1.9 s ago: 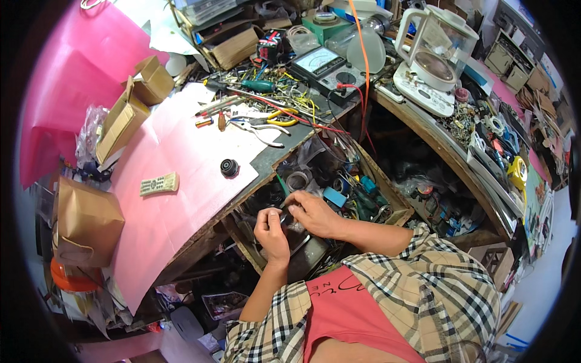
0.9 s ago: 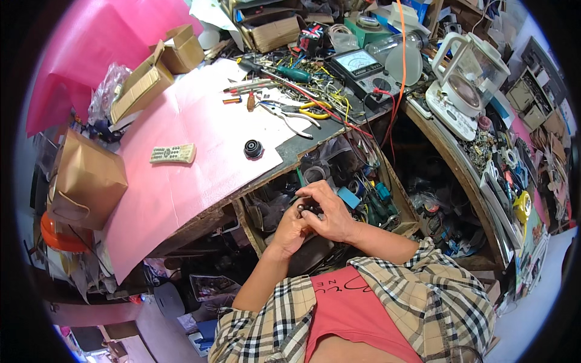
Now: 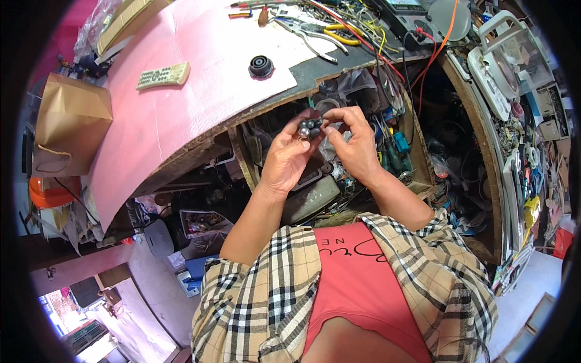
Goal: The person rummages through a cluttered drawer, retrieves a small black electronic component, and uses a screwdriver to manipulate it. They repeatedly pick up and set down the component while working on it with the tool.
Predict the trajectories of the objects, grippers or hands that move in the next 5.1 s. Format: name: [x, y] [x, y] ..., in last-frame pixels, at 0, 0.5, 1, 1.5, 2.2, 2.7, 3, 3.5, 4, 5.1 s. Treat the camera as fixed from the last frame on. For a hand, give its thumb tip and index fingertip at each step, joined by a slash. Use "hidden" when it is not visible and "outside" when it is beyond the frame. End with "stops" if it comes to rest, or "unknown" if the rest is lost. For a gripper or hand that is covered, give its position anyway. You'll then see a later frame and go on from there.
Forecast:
cluster of shiny black oval and ball magnets: [310, 128] [305, 136] [306, 142] [310, 142] [303, 134] [306, 133] [311, 137] [314, 138] [316, 135] [323, 129]
left hand: [309, 142]/[313, 112] [310, 147]/[306, 107] [312, 151]/[302, 104] [316, 152]/[311, 108] [300, 135]/[315, 119] [294, 125]/[322, 123] [298, 127]/[326, 129] [299, 125]/[329, 133] [303, 130]/[328, 127] [324, 143]/[317, 119]
right hand: [330, 131]/[329, 116] [322, 141]/[318, 125] [321, 145]/[313, 132] [325, 141]/[326, 132] [385, 192]/[376, 187] [325, 136]/[326, 129] [324, 137]/[326, 129] [337, 124]/[337, 124] [335, 143]/[336, 130] [331, 143]/[329, 117]

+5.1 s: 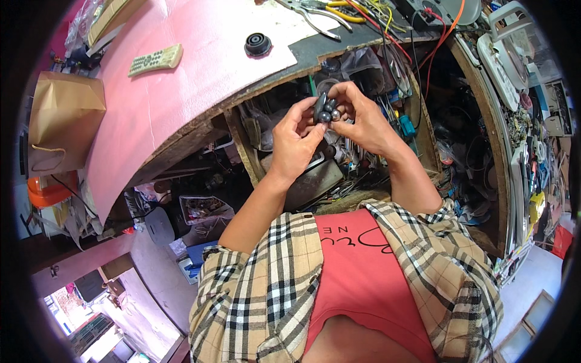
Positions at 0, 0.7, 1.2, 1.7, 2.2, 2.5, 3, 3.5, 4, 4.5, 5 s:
cluster of shiny black oval and ball magnets: [325, 110] [322, 115] [320, 126] [316, 126] [316, 128] [322, 120] [307, 129] [304, 126] [304, 128] [309, 129] [312, 131]
left hand: [327, 125]/[319, 100] [325, 118]/[320, 108] [316, 112]/[318, 117] [304, 107]/[319, 118] [303, 108]/[321, 113] [322, 123]/[324, 106] [310, 110]/[317, 107] [301, 105]/[314, 107] [305, 107]/[315, 108] [310, 109]/[320, 110] [313, 108]/[325, 109]
right hand: [334, 125]/[332, 97] [329, 127]/[329, 109] [329, 122]/[320, 108] [331, 127]/[319, 107] [337, 113]/[325, 107] [341, 105]/[333, 102] [374, 77]/[363, 76] [387, 121]/[382, 119] [399, 143]/[395, 142] [371, 162]/[377, 159] [372, 170]/[378, 163]

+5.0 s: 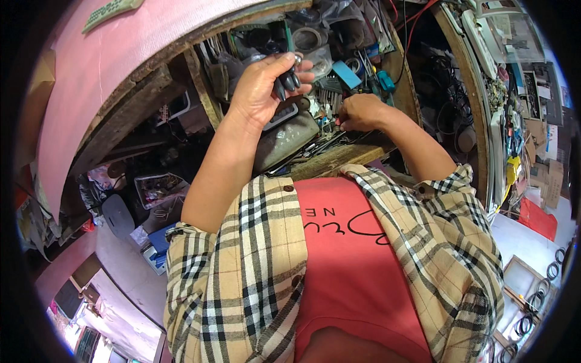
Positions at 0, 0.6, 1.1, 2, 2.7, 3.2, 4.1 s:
cluster of shiny black oval and ball magnets: [288, 79] [290, 81] [301, 87] stops
small shiny metal piece: hidden [346, 120] [341, 69] hidden hidden hidden hidden
left hand: [291, 52]/[302, 57] [286, 52]/[304, 59] [288, 54]/[316, 66] [303, 67]/[314, 66] unknown
right hand: [346, 127]/[351, 121] [348, 127]/[348, 120] [345, 79]/[347, 63] [349, 123]/[351, 122] [344, 134]/[346, 128] [362, 92]/[364, 94] [360, 125]/[357, 125]

